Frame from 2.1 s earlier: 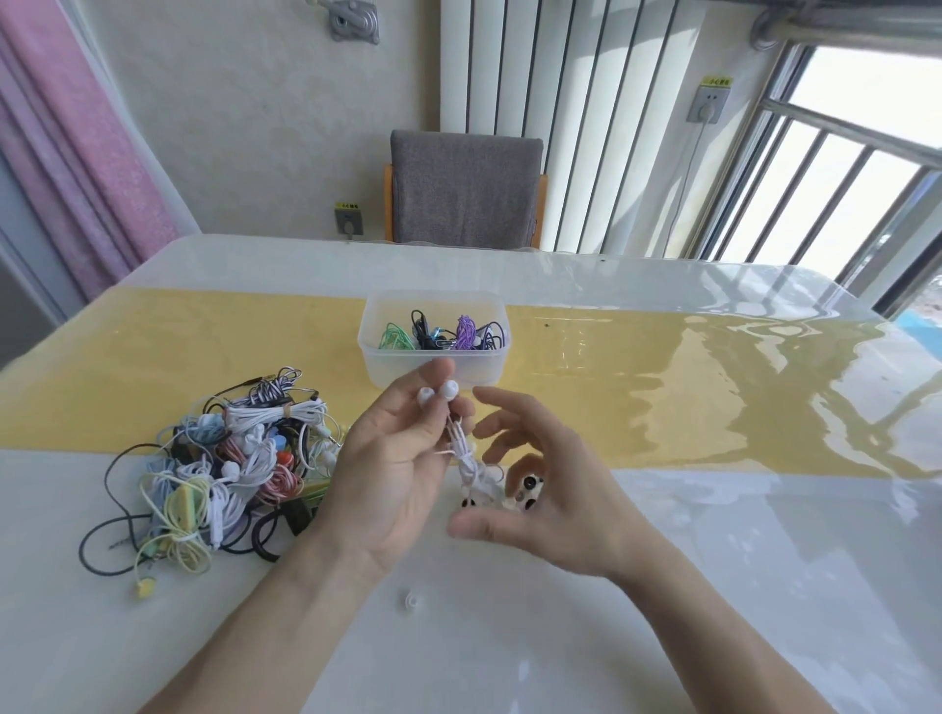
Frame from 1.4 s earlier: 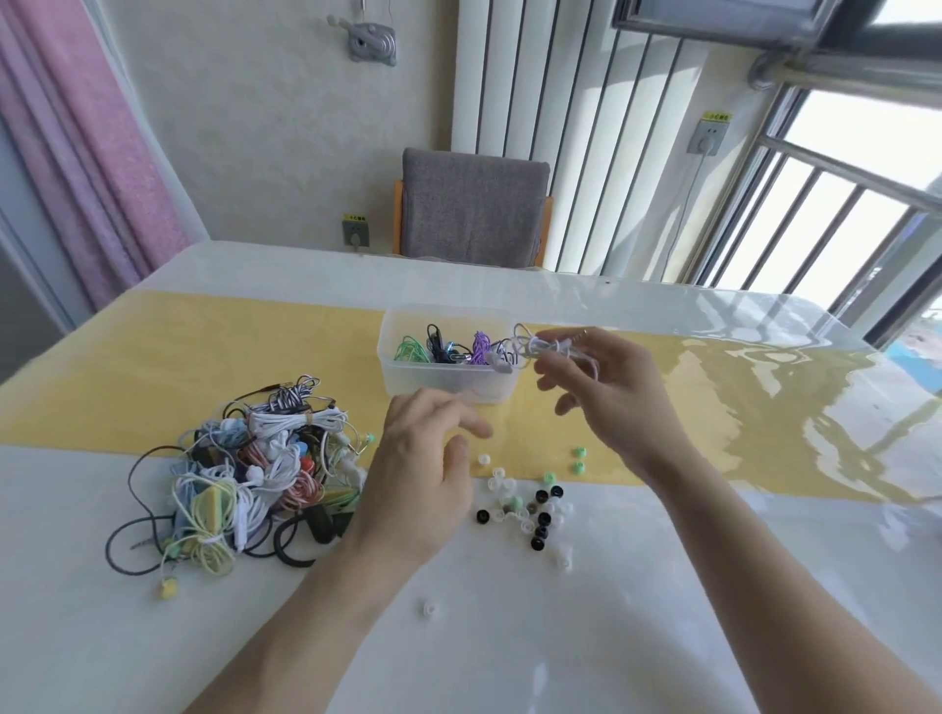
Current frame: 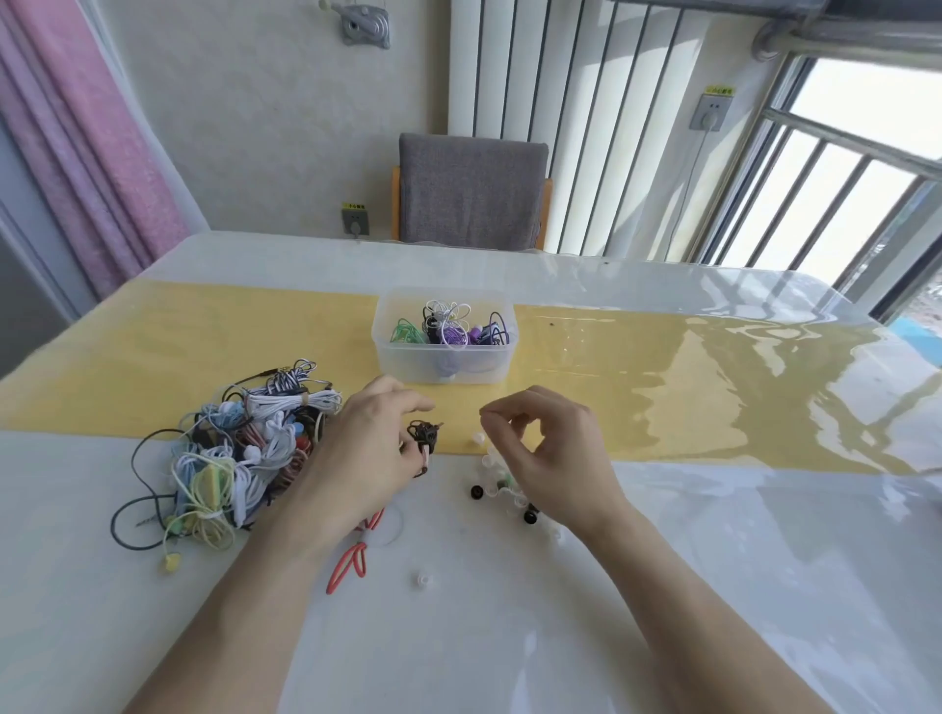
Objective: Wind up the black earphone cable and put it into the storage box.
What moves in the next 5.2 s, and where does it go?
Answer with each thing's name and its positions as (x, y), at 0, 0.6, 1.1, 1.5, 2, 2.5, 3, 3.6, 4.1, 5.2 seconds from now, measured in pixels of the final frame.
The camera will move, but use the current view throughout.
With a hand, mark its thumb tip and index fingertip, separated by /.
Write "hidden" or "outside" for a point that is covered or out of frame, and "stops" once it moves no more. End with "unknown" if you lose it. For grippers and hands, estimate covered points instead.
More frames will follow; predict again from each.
black earphones: (422, 439) (451, 380) (487, 374) (484, 430) (473, 441) (465, 476) (452, 487) (455, 476) (482, 474) (468, 482)
black ear tip: (533, 469) (533, 469) (533, 469) (533, 469) (533, 469) (533, 469) (533, 469) (531, 471) (525, 442) (486, 423)
left hand: (411, 440)/(436, 410) (451, 403)/(440, 337) (453, 408)/(472, 353) (509, 410)/(526, 361) (502, 436)/(496, 425) (492, 423)/(486, 429) (494, 428)/(494, 446) (469, 416)/(483, 410) (484, 408)/(499, 403) (478, 418)/(472, 411)
right hand: (491, 420)/(482, 426) (460, 427)/(473, 365) (488, 412)/(479, 382) (504, 424)/(489, 410) (505, 420)/(497, 407) (499, 435)/(496, 415) (496, 434)/(488, 419) (528, 459)/(524, 463) (523, 433)/(532, 443) (493, 424)/(485, 414)

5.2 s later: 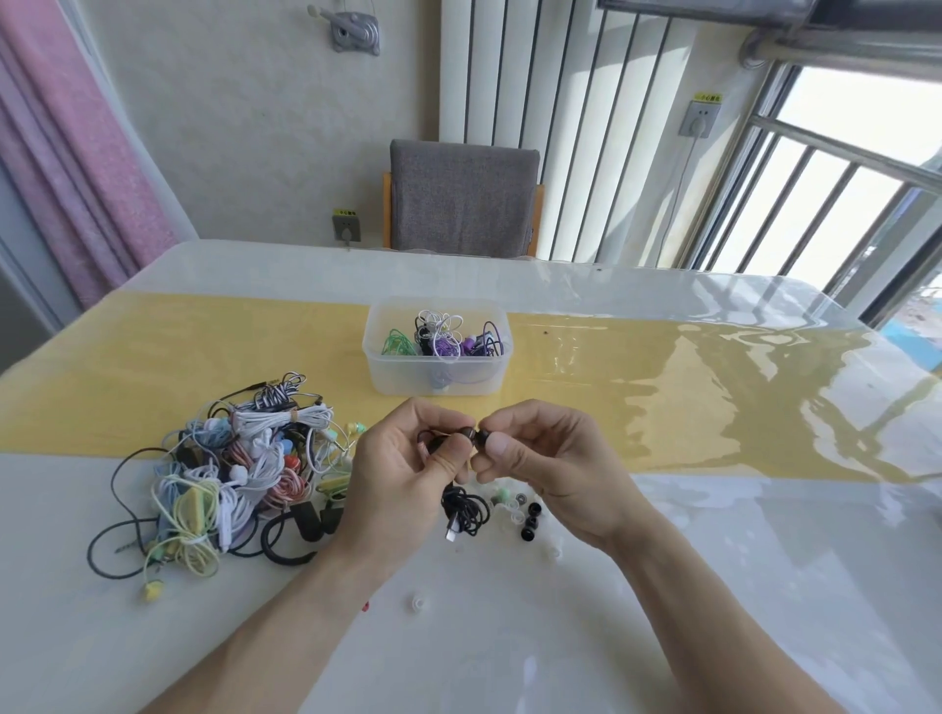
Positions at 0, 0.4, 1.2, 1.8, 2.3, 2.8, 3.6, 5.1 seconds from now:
black earphones: (464, 502) (449, 526) (439, 533) (463, 507) (464, 513) (465, 491) (459, 491) (440, 522)
black ear tip: (481, 439) (484, 450) (476, 461) (478, 435) (483, 443) (470, 425) hidden hidden
black ear tip: (546, 482) (546, 482) (546, 482) (546, 482) (546, 482) (546, 482) (552, 454) (502, 416)
left hand: (473, 435)/(467, 427) (475, 455)/(473, 448) (477, 464)/(471, 460) (468, 439)/(468, 432) (481, 448)/(479, 442) (457, 432)/(478, 411) (458, 430)/(487, 436) (474, 440)/(486, 427)
right hand: (489, 441)/(481, 431) (490, 452)/(477, 453) (480, 465)/(481, 466) (483, 444)/(486, 433) (489, 462)/(496, 452) (542, 439)/(529, 435) (558, 445)/(555, 456) (504, 435)/(509, 417)

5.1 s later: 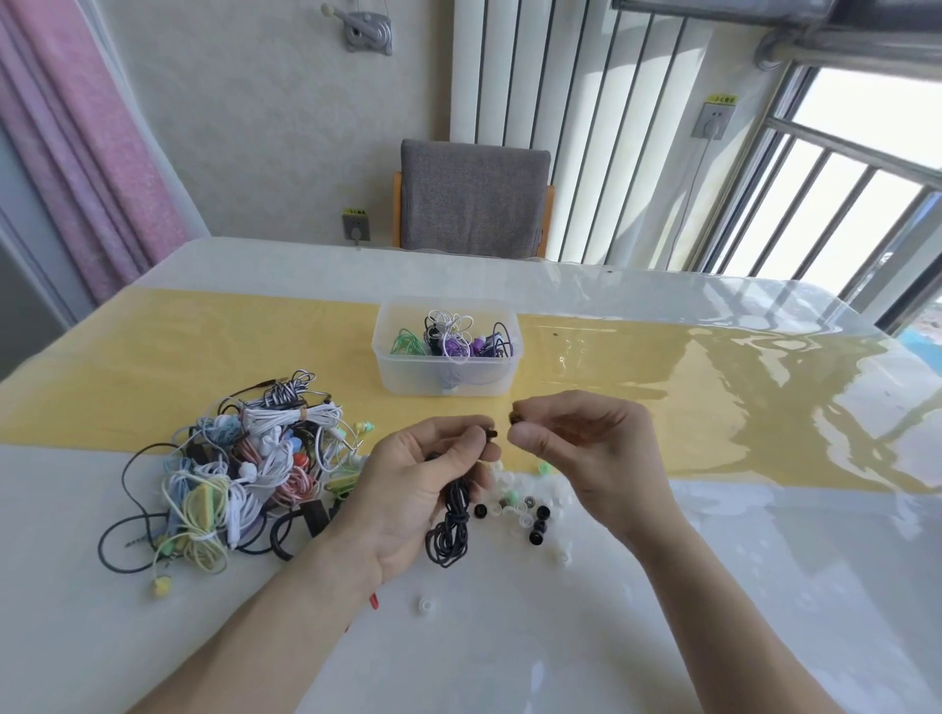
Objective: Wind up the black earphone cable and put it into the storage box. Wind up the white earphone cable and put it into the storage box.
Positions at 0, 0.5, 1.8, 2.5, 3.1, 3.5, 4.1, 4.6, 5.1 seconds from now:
black earphones: (449, 524) (440, 520) (433, 538) (443, 534) (449, 502) (452, 449) (460, 300) (402, 348) (414, 335)
black ear tip: (514, 418) (496, 436) (481, 446) (478, 442) (449, 421) hidden hidden hidden hidden
left hand: (484, 442)/(496, 429) (481, 435)/(483, 422) (471, 448)/(475, 450) (479, 439)/(476, 450) (435, 404)/(465, 415) (399, 387)/(428, 405) (447, 417)/(458, 407) (434, 411)/(444, 415) (304, 404)/(300, 407)
right hand: (515, 437)/(520, 419) (510, 438)/(502, 427) (491, 450)/(485, 445) (486, 448)/(479, 439) (465, 455)/(489, 389) (470, 476)/(454, 412) (468, 309)/(470, 289) (393, 314)/(430, 345) (410, 300)/(412, 318)

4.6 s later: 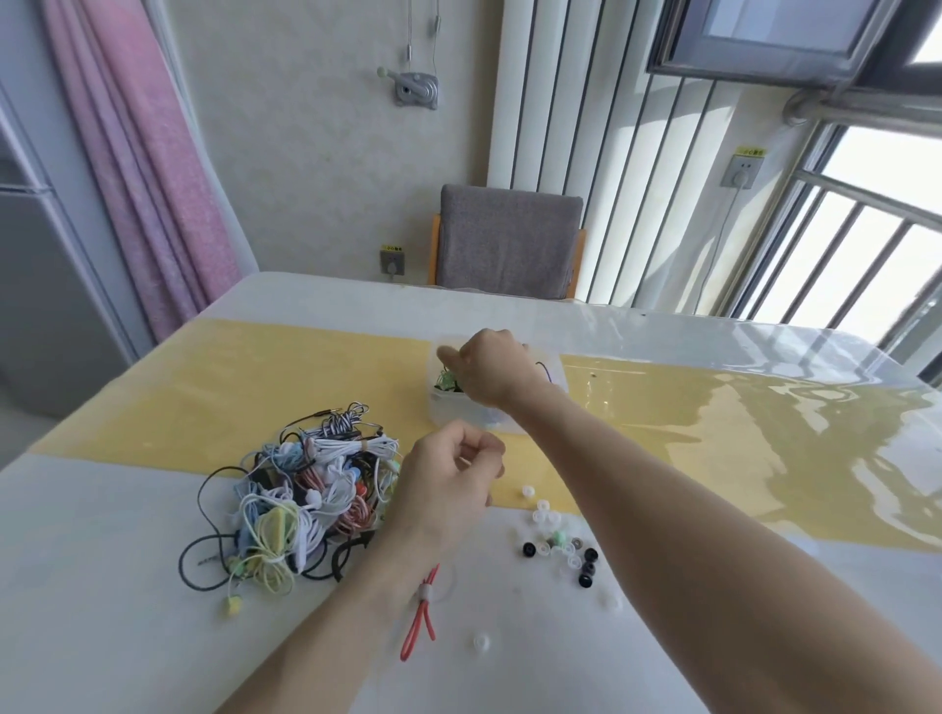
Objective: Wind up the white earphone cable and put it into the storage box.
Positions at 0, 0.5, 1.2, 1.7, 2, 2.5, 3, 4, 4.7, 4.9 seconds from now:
white earphones: (350, 448) (370, 449) (505, 413) (530, 450) (540, 464) (529, 468) (544, 482) (531, 573) (526, 549) (527, 543)
translucent white ear tip: (611, 602) (611, 602) (611, 602) (611, 602) (611, 602) (611, 602) (611, 602) (611, 602) (610, 596) (606, 549)
left hand: (491, 449)/(501, 453) (367, 436)/(362, 439) (504, 408)/(522, 410) (540, 460)/(527, 461) (564, 466)/(531, 476) (537, 463)/(560, 437) (537, 480)/(568, 467) (584, 523)/(594, 524) (558, 490)/(580, 495) (557, 476)/(574, 494)
right hand: (446, 352)/(480, 384) (465, 341)/(464, 357) (551, 422)/(535, 427) (569, 480)/(550, 473) (547, 528)/(559, 482) (573, 491)/(548, 485) (603, 480)/(595, 471) (589, 509)/(584, 498) (618, 594)/(603, 585) (613, 546)/(604, 549)

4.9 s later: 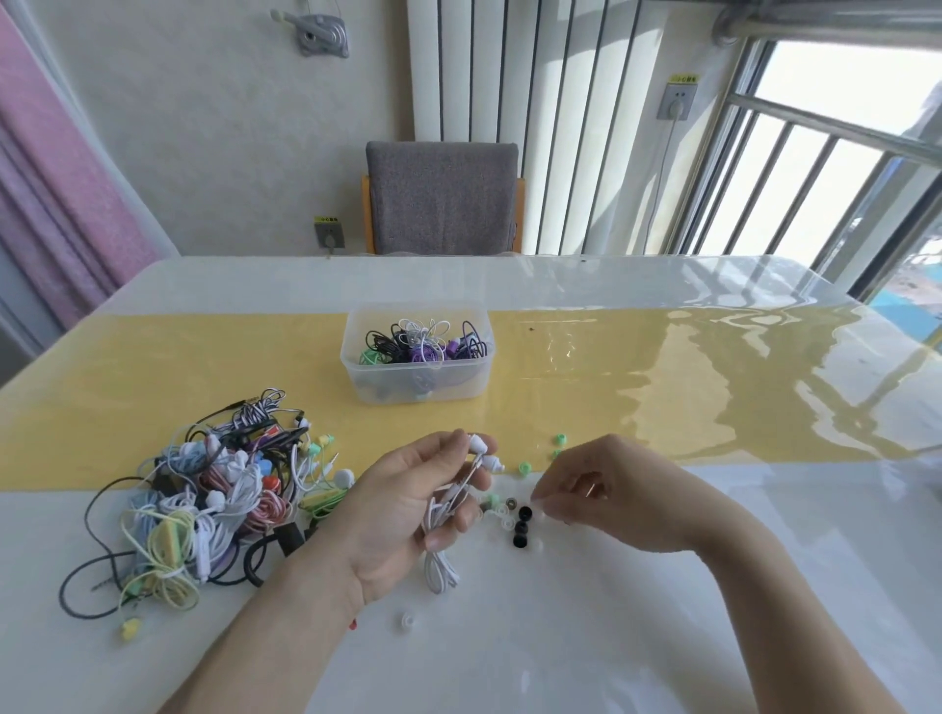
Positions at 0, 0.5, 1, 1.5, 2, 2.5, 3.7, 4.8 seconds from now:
white earphones: (446, 515) (429, 538) (444, 538) (428, 540) (435, 548) (467, 484) (461, 455) (445, 533)
translucent white ear tip: (536, 506) (493, 451) (486, 447) (485, 451) (487, 468) (483, 469) (483, 448) (461, 452)
left hand: (472, 441)/(496, 456) (496, 467)/(474, 450) (483, 445)/(489, 443) (473, 444)/(477, 438) (474, 461)/(477, 461) (472, 459)/(474, 461) (476, 440)/(473, 445) (487, 466)/(487, 462)
right hand: (544, 502)/(535, 507) (509, 453)/(492, 454) (497, 449)/(485, 450) (498, 461)/(490, 453) (499, 479)/(489, 469) (495, 478)/(487, 472) (495, 461)/(494, 458) (557, 500)/(555, 497)

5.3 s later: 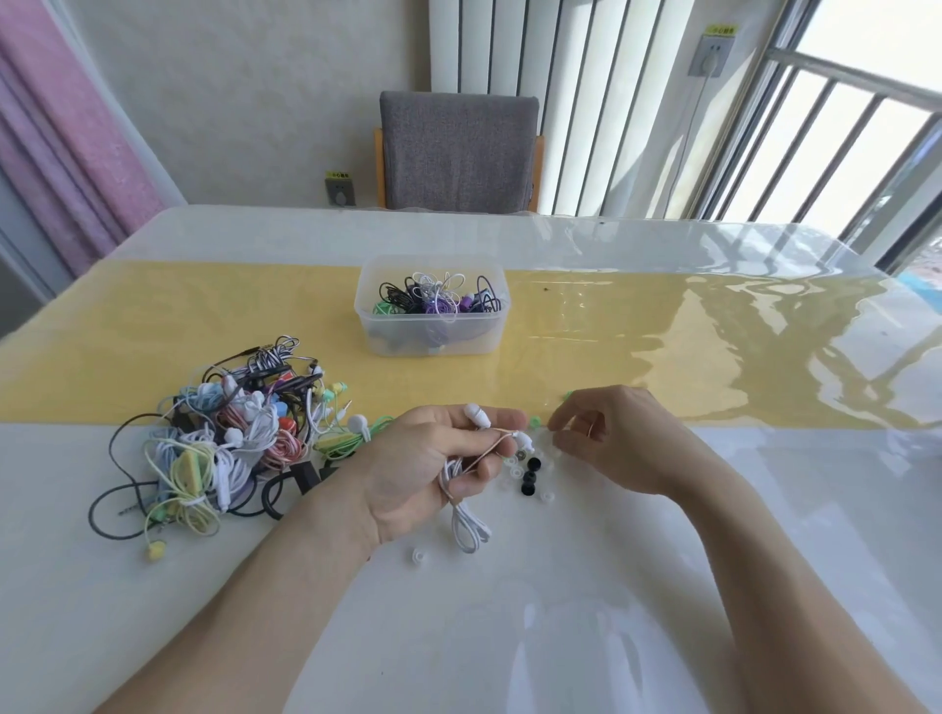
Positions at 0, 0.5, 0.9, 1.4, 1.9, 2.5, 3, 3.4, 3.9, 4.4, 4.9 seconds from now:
white earphones: (462, 499) (451, 478) (461, 470) (454, 480) (457, 486) (452, 488) (457, 493) (458, 427) (456, 475) (461, 466) (450, 430)
translucent white ear tip: (471, 411) (441, 397) (436, 397) (434, 399) (439, 403) (443, 408) (442, 412) (448, 430) (439, 426) (437, 418) (421, 397)
translucent white ear tip: (555, 434) (531, 409) (511, 402) (515, 400) (514, 405) (510, 424) (505, 429) (506, 410) (498, 419) (509, 398) (459, 355)
left hand: (503, 439)/(517, 440) (494, 414)/(509, 391) (499, 406)/(506, 396) (505, 406)/(497, 399) (507, 411)/(498, 403) (500, 432)/(486, 422) (500, 432)/(482, 434) (493, 409)/(491, 409) (492, 423)/(488, 424) (503, 402)/(498, 384) (439, 341)/(472, 353)
right hand: (559, 431)/(551, 435) (545, 405)/(550, 417) (518, 407)/(507, 421) (533, 398)/(512, 403) (529, 399)/(509, 409) (518, 421)/(500, 425) (511, 424)/(515, 425) (519, 421)/(506, 402) (506, 428)/(502, 417) (518, 407)/(518, 396) (455, 483)/(477, 372)

